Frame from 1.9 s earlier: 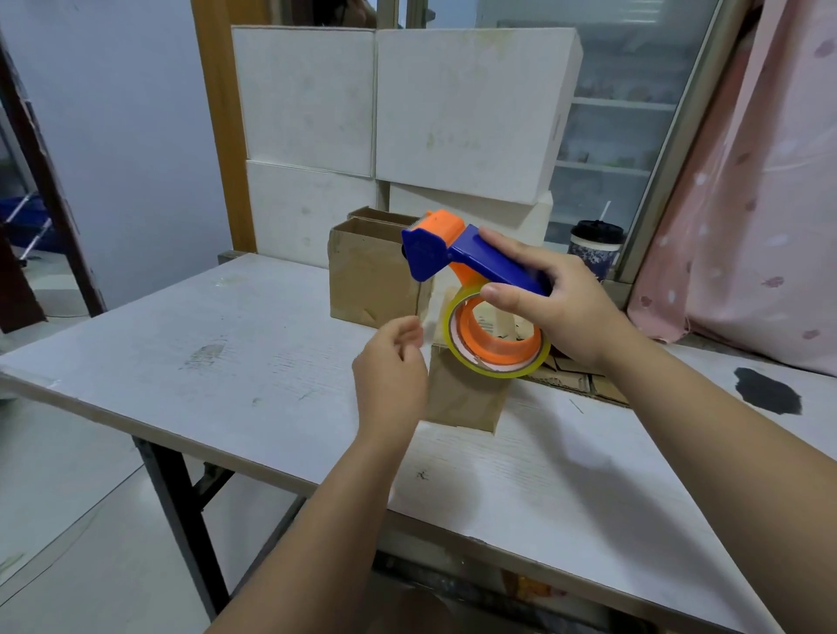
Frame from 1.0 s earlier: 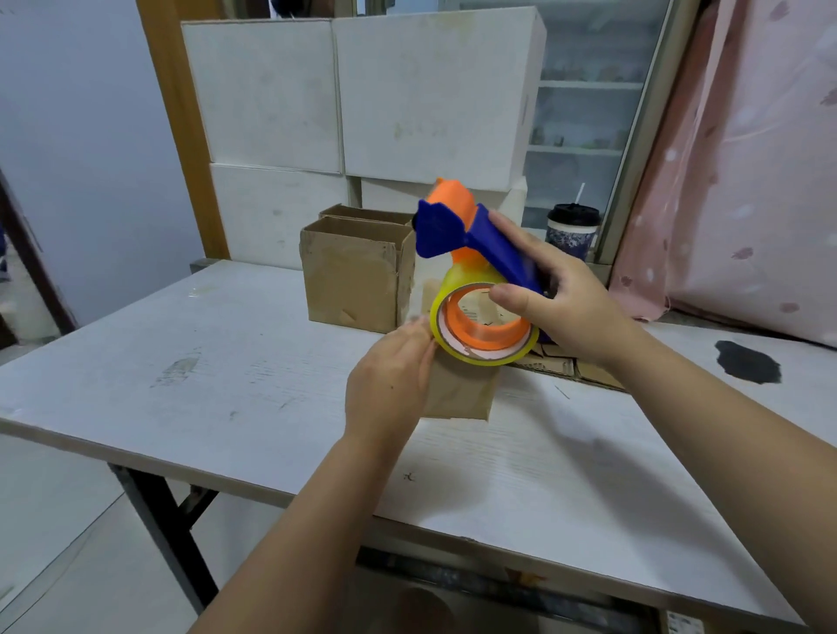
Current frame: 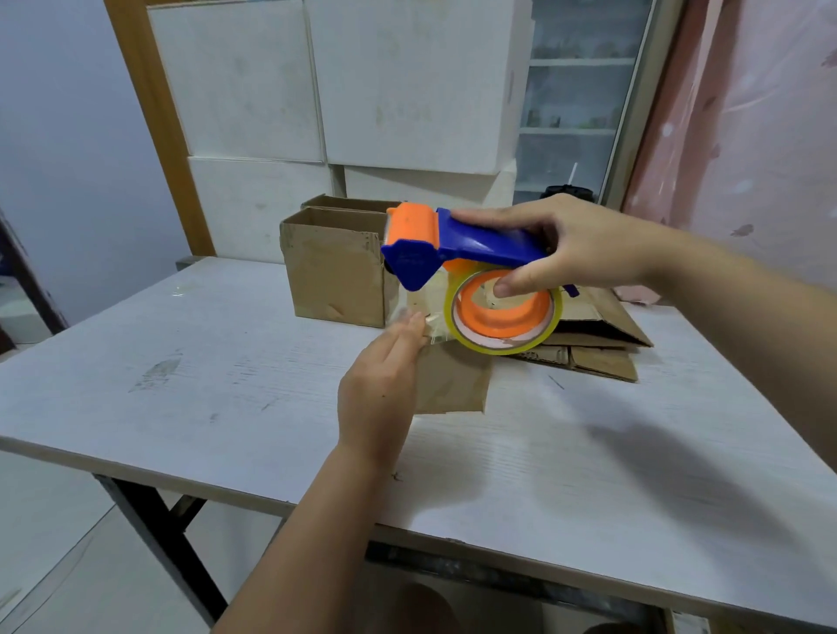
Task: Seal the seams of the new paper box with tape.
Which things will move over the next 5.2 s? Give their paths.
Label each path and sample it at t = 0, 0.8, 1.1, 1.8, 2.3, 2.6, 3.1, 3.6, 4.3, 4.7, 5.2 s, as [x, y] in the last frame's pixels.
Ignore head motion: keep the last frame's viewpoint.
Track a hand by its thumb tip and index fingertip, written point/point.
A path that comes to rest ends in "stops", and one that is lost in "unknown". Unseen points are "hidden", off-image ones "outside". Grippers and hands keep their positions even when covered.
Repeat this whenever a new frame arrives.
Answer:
blue and orange tape dispenser with tape roll: [481, 275] [526, 273] [526, 274] [528, 270] [540, 288] [541, 299] [538, 313] [541, 324] [523, 327] [533, 315] [568, 326]
small closed cardboard box: [447, 358] [451, 337] [455, 337] [453, 339] [454, 339] [453, 339] [451, 337] [456, 323] [433, 301] [438, 304] [446, 308]
left hand: [421, 340]/[419, 318] [450, 352]/[425, 315] [448, 343]/[431, 339] [439, 333]/[430, 325] [429, 344]/[426, 325] [430, 340]/[430, 327] [430, 339]/[429, 326] [464, 347]/[450, 321] [460, 346]/[452, 319] [461, 341]/[454, 325] [463, 335]/[455, 322]
right hand: [482, 288]/[445, 209] [533, 290]/[499, 219] [531, 284]/[496, 217] [543, 287]/[520, 209] [548, 302]/[516, 234] [550, 319]/[532, 250] [550, 328]/[532, 277] [550, 336]/[527, 295] [528, 340]/[516, 289] [539, 333]/[535, 251] [579, 357]/[572, 266]

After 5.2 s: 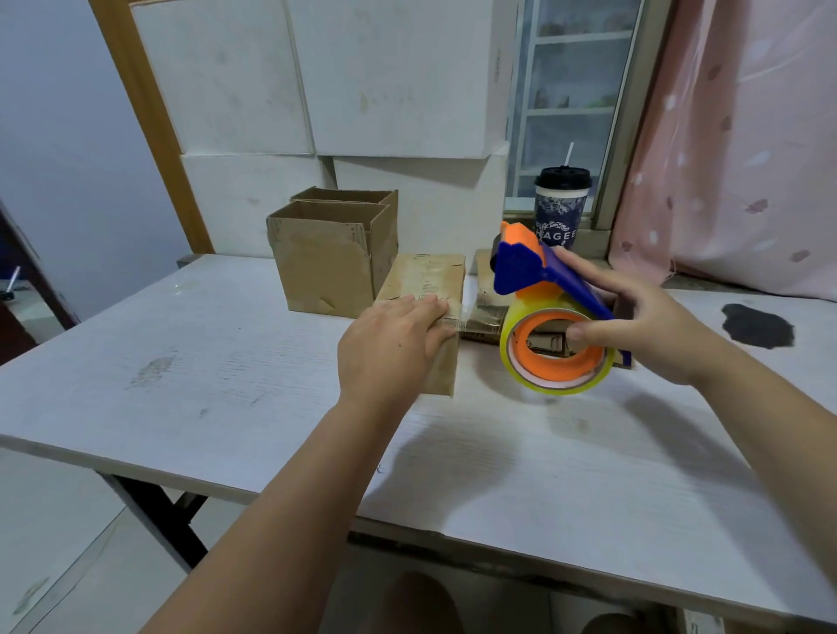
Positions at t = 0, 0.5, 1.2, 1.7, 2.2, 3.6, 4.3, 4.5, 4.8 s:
blue and orange tape dispenser with tape roll: [549, 312] [569, 335] [522, 365] [511, 344] [507, 367] [480, 331] [506, 416] [512, 411] [518, 393]
small closed cardboard box: [429, 298] [433, 311] [414, 300] [388, 310] [386, 311] [391, 296] [406, 312] stops
left hand: [445, 325]/[438, 312] [445, 314]/[441, 299] [419, 346]/[402, 329] [397, 323]/[375, 332] [410, 366]/[379, 321] [413, 369]/[390, 337] [429, 385]/[388, 326] [431, 356]/[387, 325] [412, 344]/[388, 323]
right hand: [561, 344]/[553, 250] [572, 358]/[545, 279] [520, 377]/[499, 306] [519, 363]/[488, 283] [504, 371]/[460, 306] [472, 319]/[473, 315] [517, 399]/[496, 410] [521, 393]/[503, 408] [524, 371]/[511, 392]

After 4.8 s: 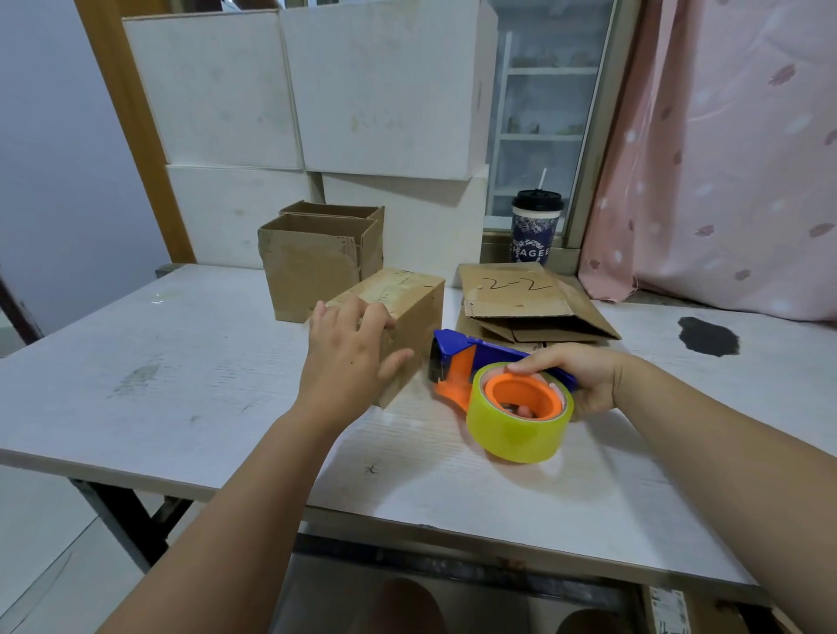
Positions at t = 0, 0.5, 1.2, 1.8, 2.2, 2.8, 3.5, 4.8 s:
blue and orange tape dispenser with tape roll: [504, 393] [504, 397] [501, 394] [490, 413] stops
small closed cardboard box: [400, 323] [400, 327] [399, 327] [377, 338] [374, 337] [370, 339] [354, 340] [358, 340]
left hand: [402, 351]/[380, 331] [393, 362]/[379, 327] [388, 358]/[381, 324] [369, 348]/[379, 305] [359, 346]/[363, 336] [337, 343]/[343, 345] [289, 351]/[306, 319] [322, 336]/[343, 313]
right hand: [506, 375]/[495, 396] [506, 378]/[501, 396] [500, 373]/[511, 385] [410, 325]/[376, 306] [403, 333]/[375, 305] [377, 352]/[382, 314] [376, 345]/[370, 304] [380, 342]/[377, 304]

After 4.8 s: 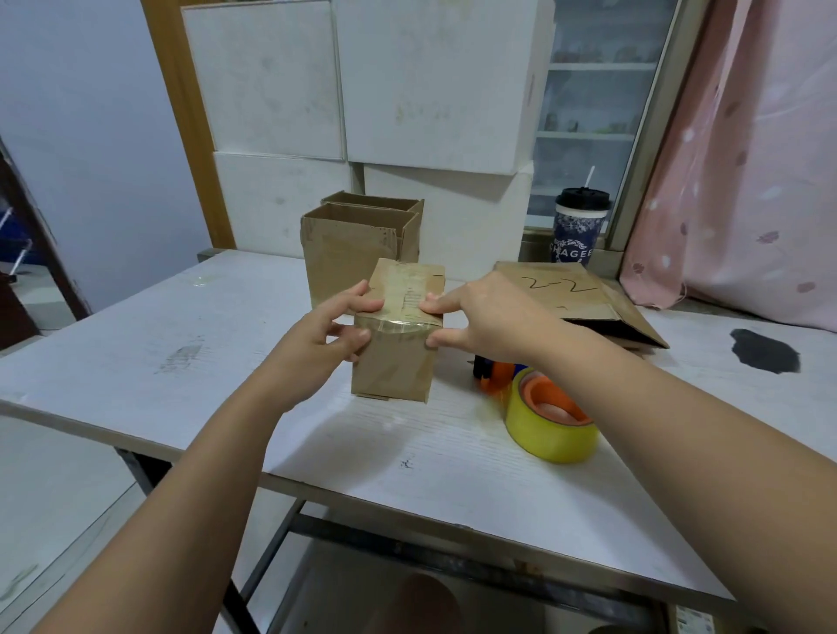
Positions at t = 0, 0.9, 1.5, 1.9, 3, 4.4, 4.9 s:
blue and orange tape dispenser with tape roll: [539, 408] [539, 408] [539, 408] [539, 408] [539, 408] [581, 372] [554, 259]
small closed cardboard box: [398, 332] [393, 337] [396, 333] [392, 334] [356, 349] [437, 347] [467, 348]
left hand: [362, 326]/[385, 304] [381, 313]/[374, 332] [399, 330]/[402, 314] [361, 328]/[400, 307] [315, 324]/[333, 293] [460, 346]/[437, 318] [478, 331]/[474, 315]
right hand: [420, 335]/[417, 297] [396, 317]/[428, 317] [407, 330]/[412, 303] [417, 329]/[411, 302] [377, 339]/[385, 312] [591, 395]/[592, 397] [545, 274]/[521, 291]

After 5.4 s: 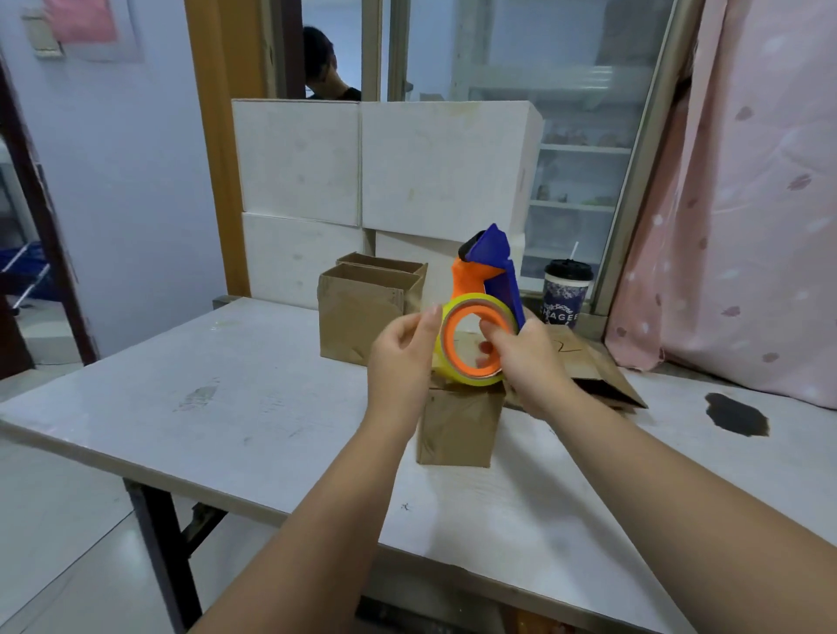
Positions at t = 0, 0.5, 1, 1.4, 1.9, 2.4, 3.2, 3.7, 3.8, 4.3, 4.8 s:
blue and orange tape dispenser with tape roll: [480, 310] [461, 319] [472, 310] [461, 309] [452, 306] [492, 312] [473, 313] [451, 316] [448, 317] [455, 319] [462, 315]
left hand: [430, 298]/[443, 323] [431, 269]/[430, 326] [421, 320]/[433, 319] [420, 337]/[435, 339] [401, 348]/[425, 343] [412, 353]/[436, 349] [399, 353]/[410, 346] [395, 367]/[413, 370] [395, 367]/[410, 373] [400, 357]/[408, 368] [404, 356]/[409, 363]
right hand: [479, 314]/[484, 301] [460, 328]/[494, 278] [500, 304]/[519, 265] [475, 311]/[482, 272] [466, 328]/[463, 287] [508, 338]/[492, 291] [494, 324]/[495, 284] [459, 324]/[474, 271] [456, 325]/[475, 273] [466, 340]/[480, 281] [472, 330]/[478, 279]

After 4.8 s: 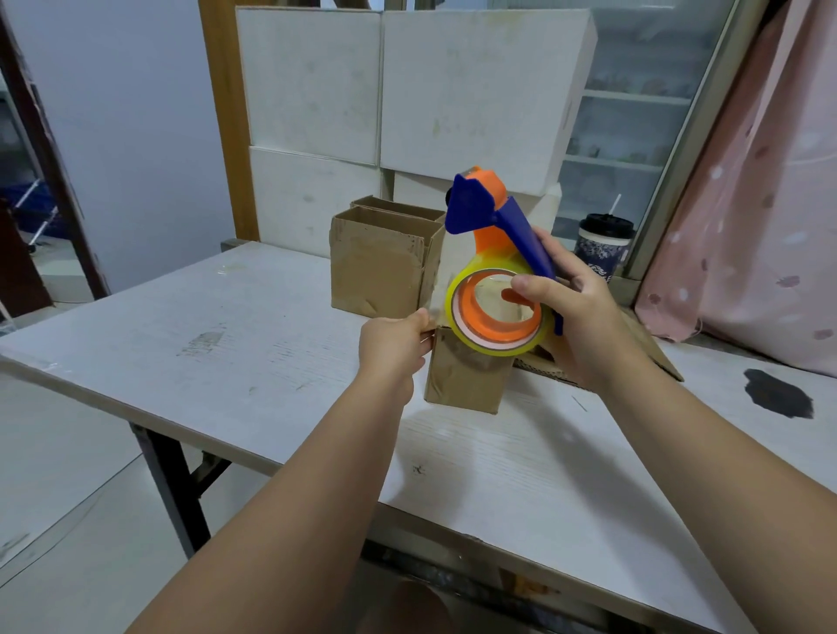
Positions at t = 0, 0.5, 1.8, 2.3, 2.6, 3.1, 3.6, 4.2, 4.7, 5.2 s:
blue and orange tape dispenser with tape roll: [498, 265] [488, 270] [491, 270] [495, 280] [510, 287] [545, 280] [545, 284] [583, 315] [581, 297] [569, 305]
small closed cardboard box: [469, 365] [469, 365] [483, 369] [496, 362] [501, 360] [496, 343] [496, 346] [495, 336] [492, 332] [495, 323]
left hand: [423, 311]/[428, 319] [429, 310]/[432, 331] [445, 338]/[453, 319] [461, 329]/[462, 324] [469, 330]/[465, 321] [455, 340]/[465, 316] [458, 342]/[464, 315] [453, 339]/[464, 317] [472, 353]/[473, 333] [470, 332]/[473, 332]
right hand: [506, 284]/[516, 225] [499, 289]/[512, 221] [490, 299]/[510, 239] [500, 302]/[492, 230] [521, 300]/[505, 228] [552, 296]/[547, 223] [558, 294]/[544, 231] [590, 326]/[590, 266] [592, 307]/[581, 248] [583, 318]/[573, 262]

